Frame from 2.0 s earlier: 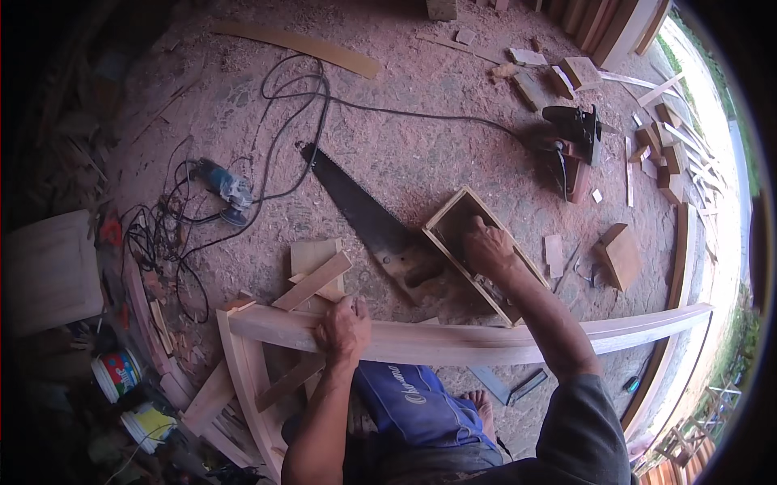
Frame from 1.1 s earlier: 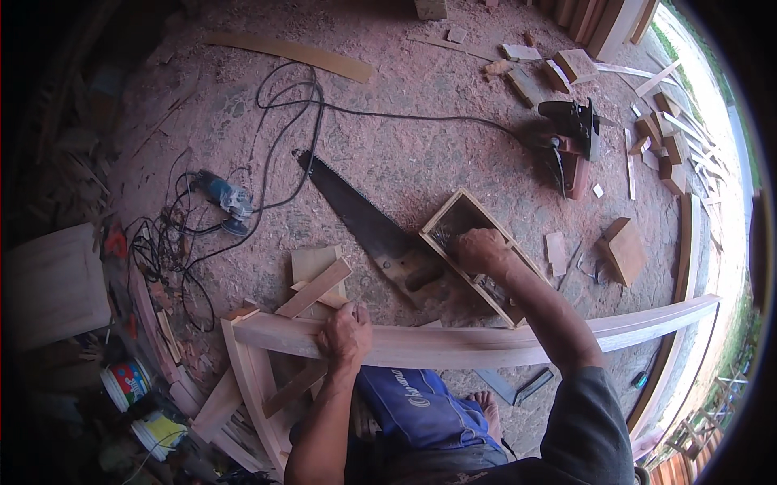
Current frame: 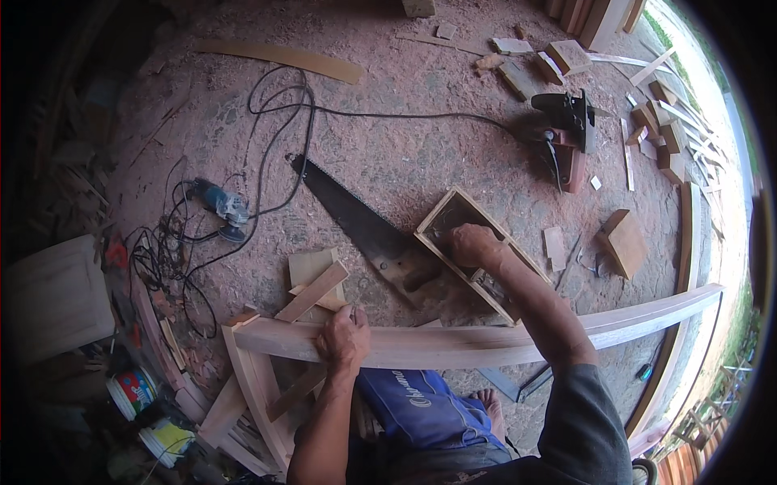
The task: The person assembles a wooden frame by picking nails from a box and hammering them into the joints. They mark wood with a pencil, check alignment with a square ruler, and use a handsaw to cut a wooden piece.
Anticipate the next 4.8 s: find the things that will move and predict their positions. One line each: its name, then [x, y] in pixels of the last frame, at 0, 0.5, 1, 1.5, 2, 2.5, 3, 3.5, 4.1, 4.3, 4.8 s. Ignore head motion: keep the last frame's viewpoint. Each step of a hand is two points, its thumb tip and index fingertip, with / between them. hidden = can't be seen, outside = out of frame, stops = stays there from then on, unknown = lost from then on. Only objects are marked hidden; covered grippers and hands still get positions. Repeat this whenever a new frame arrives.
left hand: [360, 309]/[355, 316] [357, 312]/[351, 313] [359, 312]/[351, 311] [360, 312]/[354, 313] [359, 311]/[355, 319] [366, 310]/[363, 319] [376, 290]/[382, 298] [328, 341]/[326, 331] outside outside outside
right hand: [454, 243]/[456, 248] [451, 256]/[456, 257] [459, 235]/[458, 237] [462, 240]/[463, 243] [466, 232]/[461, 228] [453, 239]/[449, 239] [451, 218]/[445, 210] [383, 282]/[375, 272] [382, 335]/[373, 325] [387, 334]/[378, 325] [371, 399]/[364, 393]

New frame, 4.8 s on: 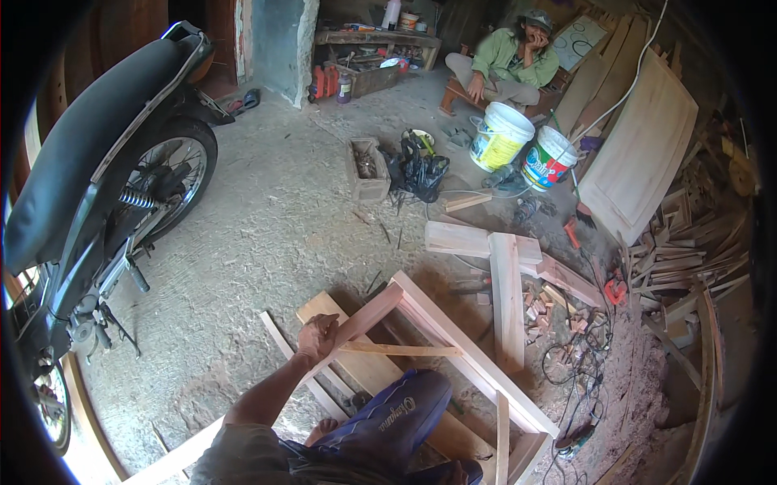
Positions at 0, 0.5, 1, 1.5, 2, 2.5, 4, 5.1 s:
grey wooden nail box: [368, 169] [368, 169] [368, 169] [368, 169] [368, 169] [367, 165] [353, 247] [350, 242]
left hand: [333, 322]/[336, 315] [305, 301]/[301, 294] [318, 280]/[289, 265] [316, 277]/[298, 260] stops
right hand: [442, 469]/[445, 464] [443, 459]/[448, 453] [460, 466]/[469, 460] [484, 353]/[483, 341] [401, 232]/[397, 222] [356, 195]/[362, 179] [363, 262]/[365, 264] [350, 251]/[349, 243]

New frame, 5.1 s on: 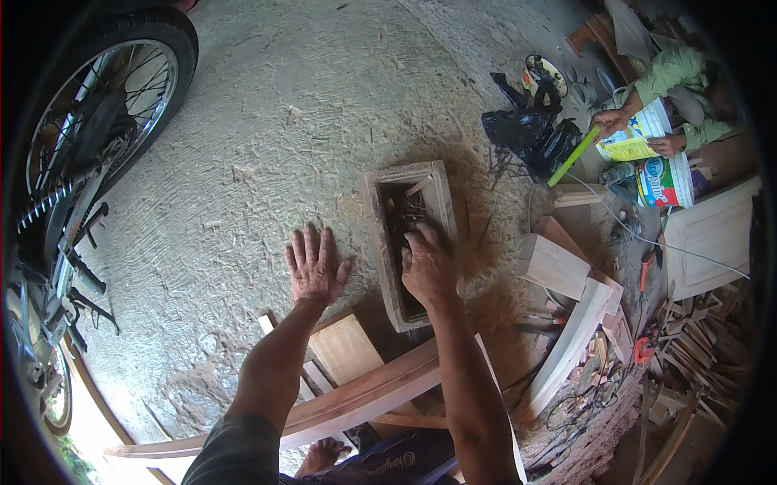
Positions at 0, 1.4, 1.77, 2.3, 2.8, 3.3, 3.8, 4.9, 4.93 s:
right hand: [409, 252]/[410, 235] [424, 234]/[419, 225] [415, 252]/[415, 242] [420, 248]/[420, 238] [435, 303]/[433, 291] [429, 312]/[411, 295] [433, 253]/[427, 231] [409, 225]/[408, 228] [407, 226]/[406, 230]

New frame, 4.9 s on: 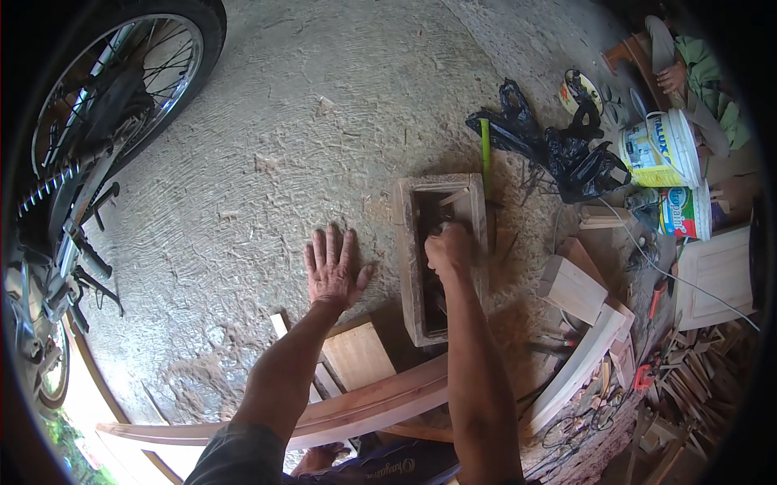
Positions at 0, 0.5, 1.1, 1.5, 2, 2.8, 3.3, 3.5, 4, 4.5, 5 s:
small metal nail: hidden [435, 247] [443, 266] [443, 268] [445, 278] hidden hidden hidden hidden hidden hidden
right hand: [436, 236]/[434, 239] [438, 243]/[435, 249] [451, 269]/[445, 262] [451, 272]/[447, 263] [449, 286]/[444, 275] [444, 261]/[443, 251] [436, 225]/[441, 219] [432, 226]/[440, 221] [425, 226]/[440, 216] [429, 226]/[439, 222] [491, 254]/[487, 253]

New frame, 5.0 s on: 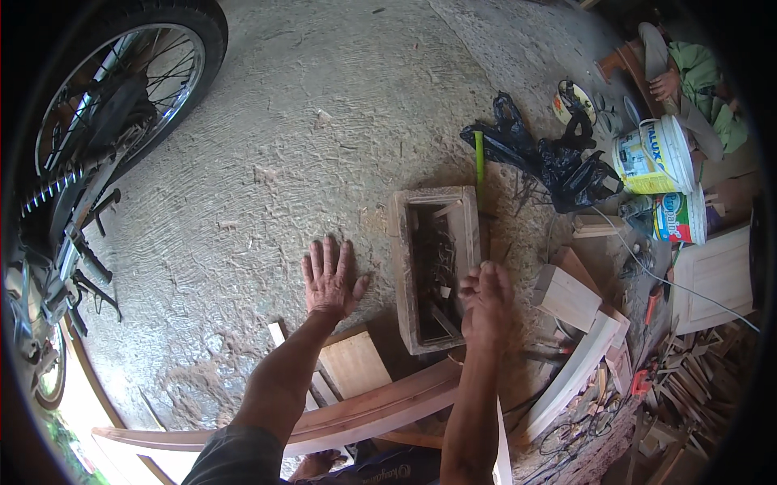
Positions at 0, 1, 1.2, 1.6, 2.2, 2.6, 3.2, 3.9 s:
green-handled hammer: [480, 170] [457, 160] [502, 183] [579, 292] outside outside outside outside
left hand: [365, 278]/[343, 242] [346, 280]/[320, 245] [357, 281]/[333, 245] [356, 276]/[336, 240] [440, 454]/[452, 451] outside outside outside
right hand: [484, 264]/[480, 263] [436, 191]/[441, 192] [480, 214]/[475, 208] [535, 318]/[535, 313] outside outside outside outside

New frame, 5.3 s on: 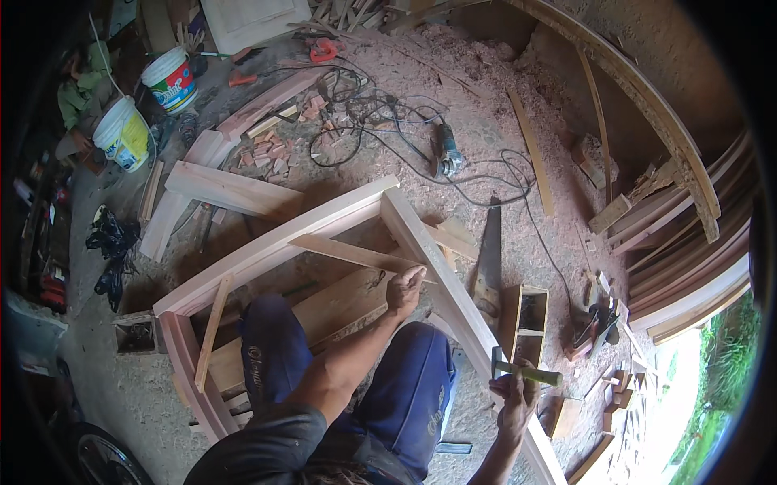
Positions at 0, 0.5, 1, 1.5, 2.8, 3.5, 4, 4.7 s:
green-handled hammer: [524, 371] [505, 361] [476, 304] [450, 292] [454, 293] [456, 293] [452, 294] [442, 312]
left hand: [422, 272]/[421, 269] [423, 273]/[422, 269] [426, 278]/[425, 275] [427, 279]/[428, 274] [429, 279]/[427, 274] [431, 276]/[431, 278] [399, 244]/[385, 253] [397, 249]/[385, 257]
right hand: [518, 371]/[517, 360] [502, 364]/[519, 342] [471, 333]/[485, 305] [453, 319]/[453, 291] [456, 322]/[457, 293] [457, 323]/[459, 294] [454, 321]/[455, 296] [464, 320]/[445, 309]

